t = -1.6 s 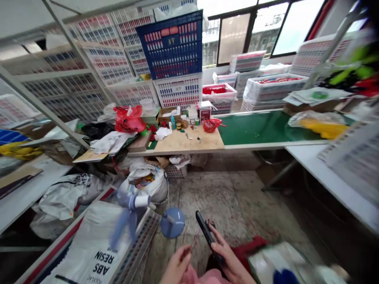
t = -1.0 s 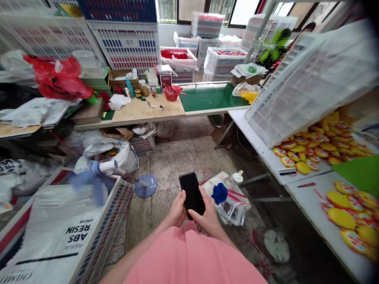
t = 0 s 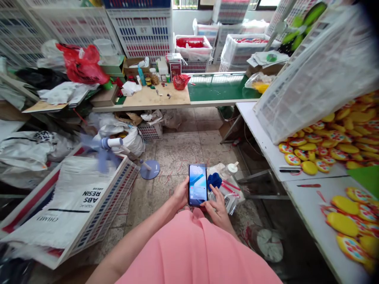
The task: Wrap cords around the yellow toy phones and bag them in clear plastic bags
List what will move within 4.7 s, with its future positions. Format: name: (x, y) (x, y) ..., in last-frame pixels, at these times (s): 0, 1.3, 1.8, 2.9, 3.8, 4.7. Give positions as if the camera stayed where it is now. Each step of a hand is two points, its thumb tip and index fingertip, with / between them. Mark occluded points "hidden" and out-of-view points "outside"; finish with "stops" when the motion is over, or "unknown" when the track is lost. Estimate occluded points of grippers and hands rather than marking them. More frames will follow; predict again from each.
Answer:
left hand: (190, 176)/(199, 178) (191, 179)/(200, 182) (189, 179)/(198, 182) (190, 182)/(199, 184) (192, 182)/(203, 184) (193, 182)/(204, 185)
right hand: (206, 203)/(201, 206) (211, 201)/(207, 194) (209, 216)/(203, 211) (206, 216)/(201, 213) (208, 216)/(204, 213) (209, 218)/(205, 216)

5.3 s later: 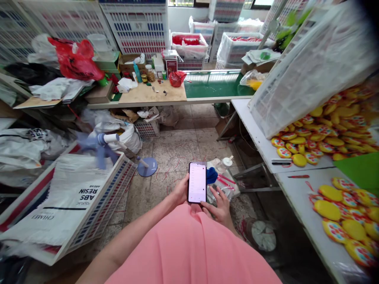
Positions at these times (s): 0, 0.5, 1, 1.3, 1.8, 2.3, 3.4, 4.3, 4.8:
black smartphone: (197, 183) (197, 182) (198, 182) (198, 182) (199, 182) (200, 184) (201, 186) (201, 190) (202, 189)
right hand: (205, 206)/(202, 203) (205, 206)/(202, 203) (200, 204)/(196, 200) (198, 203)/(195, 199) (209, 204)/(206, 202) (206, 202)/(203, 194) (207, 201)/(204, 194) (211, 191)/(210, 183) (216, 189)/(215, 181)

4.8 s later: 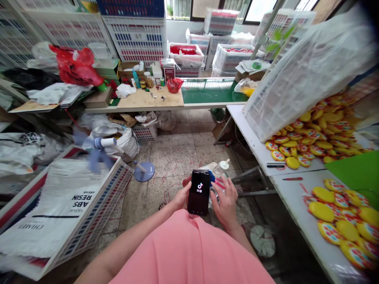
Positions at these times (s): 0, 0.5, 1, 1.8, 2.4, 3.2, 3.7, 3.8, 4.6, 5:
right hand: (213, 192)/(212, 183) (214, 190)/(212, 182) (213, 192)/(211, 183) (213, 192)/(209, 185) (214, 192)/(214, 182) (208, 186)/(210, 174) (212, 188)/(214, 176) (212, 188)/(214, 177) (210, 187)/(210, 178) (209, 187)/(209, 179)

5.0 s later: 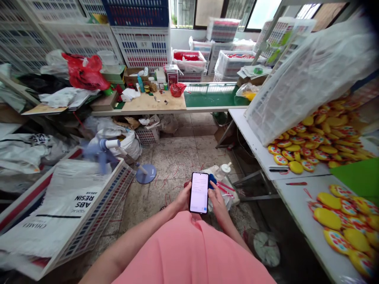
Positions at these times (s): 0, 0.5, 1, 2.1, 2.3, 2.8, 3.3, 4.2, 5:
right hand: (210, 189)/(210, 181) (210, 190)/(209, 182) (210, 190)/(210, 182) (212, 188)/(212, 180) (212, 188)/(211, 181) (213, 182)/(213, 176) (212, 181)/(211, 176) stops

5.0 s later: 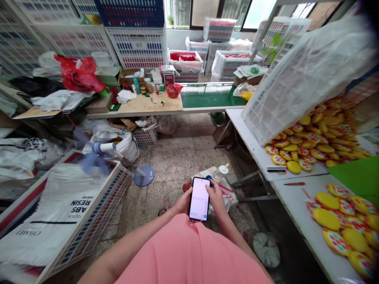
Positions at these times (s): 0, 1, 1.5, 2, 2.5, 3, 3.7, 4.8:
black smartphone: (200, 199) (198, 196) (199, 197) (201, 195) (199, 193) (197, 191) (199, 192) (201, 194)
left hand: (194, 187)/(204, 189) (191, 186)/(202, 188) (192, 185)/(203, 190) (196, 183)/(205, 188) (196, 181)/(204, 183) (194, 179)/(202, 183) (195, 180)/(203, 184) (196, 181)/(205, 186)
right hand: (206, 185)/(208, 179) (206, 196)/(206, 189) (209, 196)/(209, 186) (211, 192)/(214, 182) (210, 185)/(212, 173) (210, 185)/(208, 176) (209, 191)/(208, 182) (204, 197)/(201, 194)

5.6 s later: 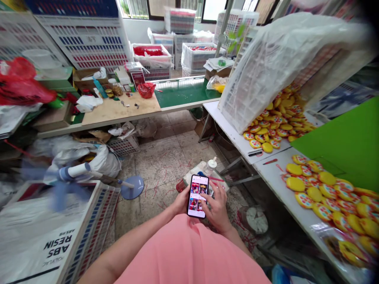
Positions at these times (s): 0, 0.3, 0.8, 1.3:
right hand: (204, 200)/(200, 195) (203, 200)/(200, 195) (207, 196)/(203, 190) (206, 194)/(202, 185)

